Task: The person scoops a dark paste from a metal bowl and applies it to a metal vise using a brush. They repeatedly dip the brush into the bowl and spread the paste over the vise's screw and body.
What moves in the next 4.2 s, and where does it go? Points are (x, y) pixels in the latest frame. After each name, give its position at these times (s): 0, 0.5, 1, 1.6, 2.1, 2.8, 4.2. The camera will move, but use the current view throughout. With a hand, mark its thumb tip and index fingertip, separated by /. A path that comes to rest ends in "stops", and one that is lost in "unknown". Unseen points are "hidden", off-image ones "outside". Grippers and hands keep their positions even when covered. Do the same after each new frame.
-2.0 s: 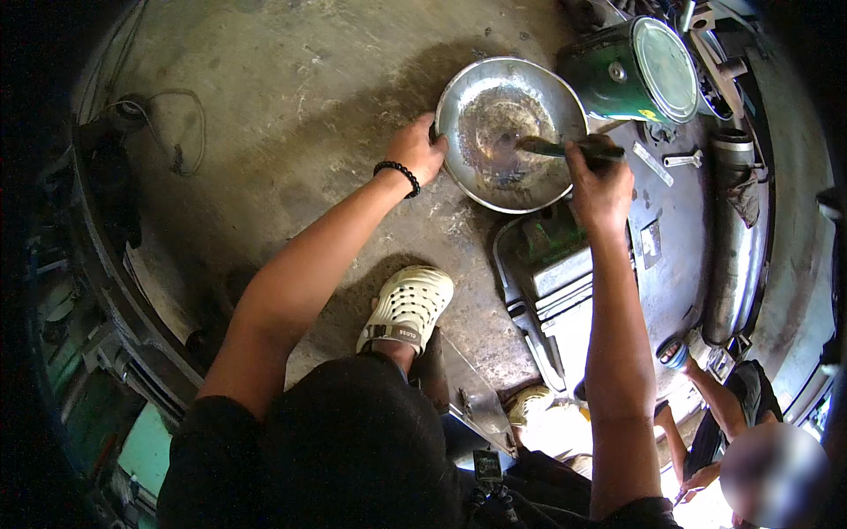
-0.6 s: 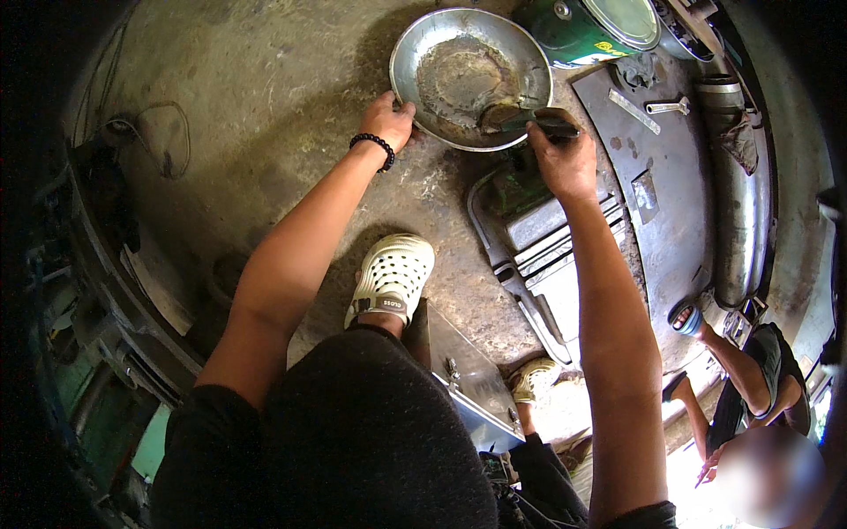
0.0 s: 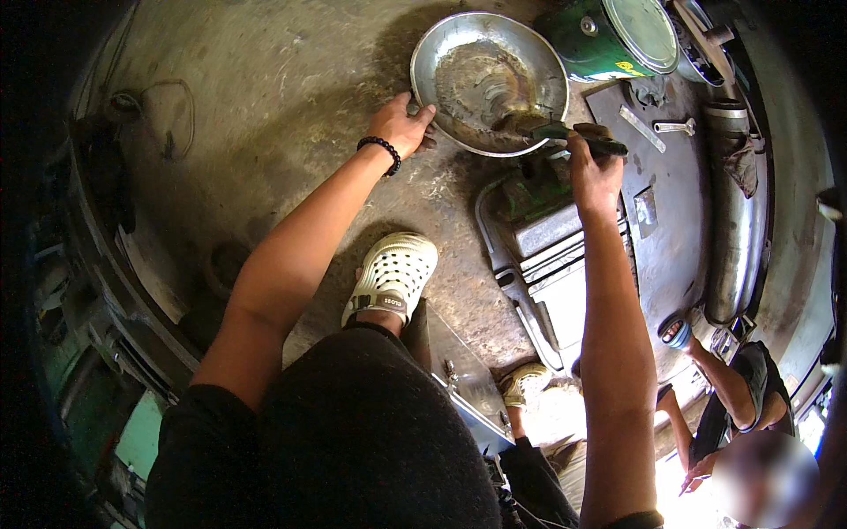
green-handled paintbrush: (559, 134) (539, 123) (535, 124) (549, 137) (608, 195) (499, 160) (586, 131)
left hand: (433, 106)/(403, 94) (435, 111)/(430, 104) (439, 119)/(437, 112) (436, 113)/(431, 104) (434, 103)/(417, 102) (417, 118)/(416, 110) (389, 111)/(391, 103)
right hand: (571, 133)/(570, 133) (535, 115)/(555, 124) (540, 123)/(554, 116) (542, 135)/(557, 136) (637, 189)/(626, 195) (492, 174)/(517, 157) (570, 140)/(587, 124)

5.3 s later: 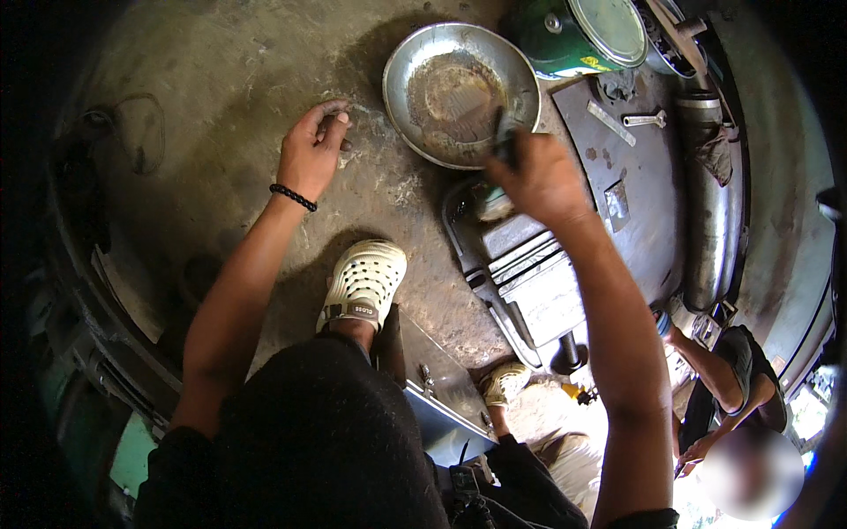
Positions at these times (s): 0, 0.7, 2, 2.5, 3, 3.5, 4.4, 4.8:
round metal bowl: (462, 95) (462, 95) (405, 74) (406, 82) (401, 87) (408, 92) (394, 86) (395, 85)
green-handled paintbrush: (502, 152) (523, 159) (527, 157) (494, 163) (499, 211) (445, 240) (508, 138) (485, 127)
left hand: (346, 115)/(346, 106) (346, 116)/(348, 105) (356, 114)/(356, 118) (361, 122)/(367, 127) (357, 130)/(361, 134) (367, 135)/(369, 140) (346, 124)/(349, 131) (346, 120)/(349, 129)
right hand: (484, 164)/(509, 154) (511, 171)/(525, 149) (521, 156)/(536, 139) (485, 164)/(498, 143) (481, 214)/(490, 202) (437, 241)/(441, 232) (494, 119)/(522, 121) (469, 121)/(500, 125)

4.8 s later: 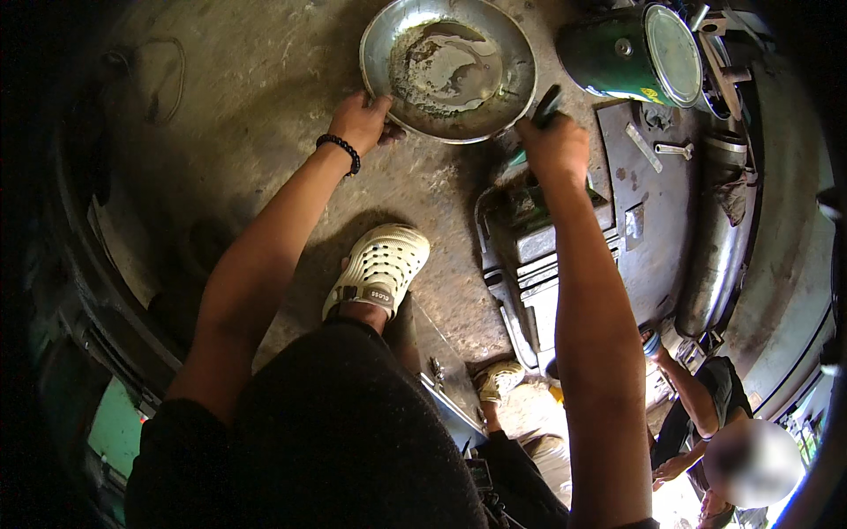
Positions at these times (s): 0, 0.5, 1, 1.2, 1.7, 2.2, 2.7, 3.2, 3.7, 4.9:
round metal bowl: (449, 69) (450, 75) (468, 85) (472, 92) (475, 98) (521, 128) stops
green-handled paintbrush: (532, 130) (469, 228) (476, 266) (492, 309) (485, 312) (478, 300) (481, 304) (468, 290) (480, 253) (493, 290)
left hand: (390, 95)/(389, 105) (395, 100)/(392, 106) (396, 110)/(391, 116) (400, 116)/(393, 120) (406, 117)/(403, 127) (402, 155)/(372, 132) unknown
right hand: (519, 122)/(545, 131) (468, 240)/(467, 222) (473, 277)/(480, 258) (487, 316)/(495, 296) (474, 322)/(481, 310) (471, 317)/(470, 301) (467, 313)/(465, 307) (458, 294)/(458, 289) (464, 276)/(466, 260) (475, 313)/(481, 293)

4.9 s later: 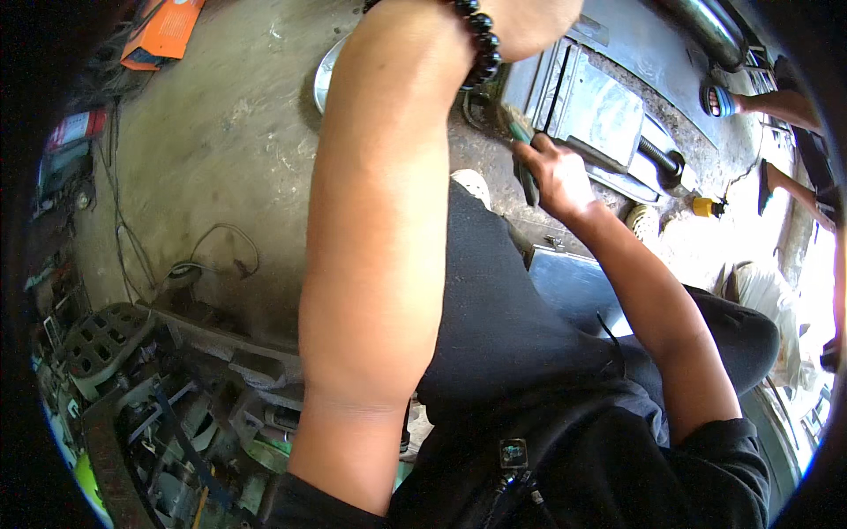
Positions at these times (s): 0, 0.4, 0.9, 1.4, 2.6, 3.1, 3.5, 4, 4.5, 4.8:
green-handled paintbrush: (523, 145) (542, 148) (531, 133) (592, 63) hidden hidden hidden hidden outside (525, 12)
left hand: outside outside outside/(560, 3) outside/(532, 9) outside outside outside outside outside outside
right hand: (531, 171)/(517, 155) (552, 172)/(538, 154) (551, 162)/(536, 140) (575, 68)/(573, 63) (557, 71)/(532, 52) (541, 75)/(536, 66) (520, 34)/(507, 18) (482, 60)/(479, 47) outside (520, 20)/(513, 16)

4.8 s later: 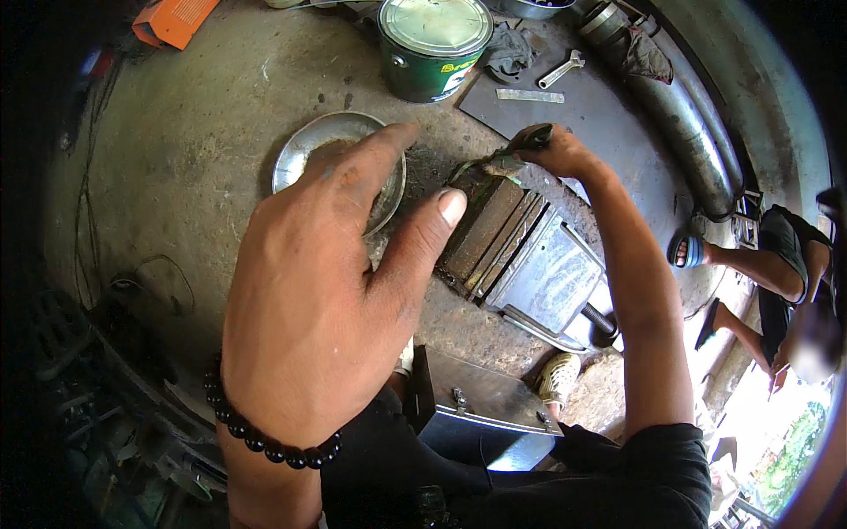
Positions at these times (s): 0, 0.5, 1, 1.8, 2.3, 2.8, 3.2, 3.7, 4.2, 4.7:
green-handled paintbrush: (519, 149) (489, 148) (509, 143) (477, 141) (562, 180) (566, 175) (553, 180) stops
left hand: (440, 200)/(402, 134) (490, 212)/(460, 142) (467, 219)/(443, 142) (533, 252)/(510, 170) (516, 271)/(510, 176) (548, 295)/(519, 188) (593, 327)/(523, 208) (598, 389)/(534, 259) (603, 416)/(550, 282) (598, 423)/(535, 294)
right hand: (509, 159)/(504, 149) (492, 153)/(490, 141) (507, 148)/(506, 141) (475, 158)/(485, 137) (556, 185)/(553, 179) (560, 177)/(559, 172) (551, 182)/(550, 176) (555, 182)/(555, 178) (549, 180)/(547, 174) (553, 176)/(553, 171)

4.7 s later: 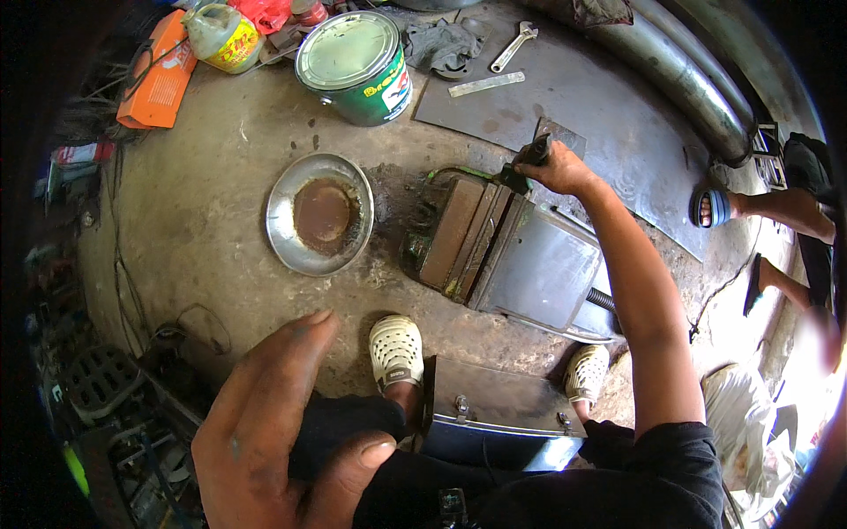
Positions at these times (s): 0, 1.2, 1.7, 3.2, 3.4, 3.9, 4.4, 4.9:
green-handled paintbrush: (527, 161) hidden hidden (580, 334) (599, 332) (559, 300) (532, 260) (618, 307)
left hand: (397, 456)/(315, 321) (283, 456)/(239, 397) (311, 472)/(281, 435) (340, 446)/(286, 388) (346, 454)/(288, 390) (344, 523)/(292, 428) (367, 526)/(309, 421) (354, 493)/(309, 403)
right hand: (523, 161)/(524, 156) (470, 319)/(479, 317) (551, 184)/(561, 187) (578, 328)/(585, 329) (588, 326)/(596, 326) (556, 294)/(563, 299) (529, 257)/(546, 243) (622, 300)/(627, 303)

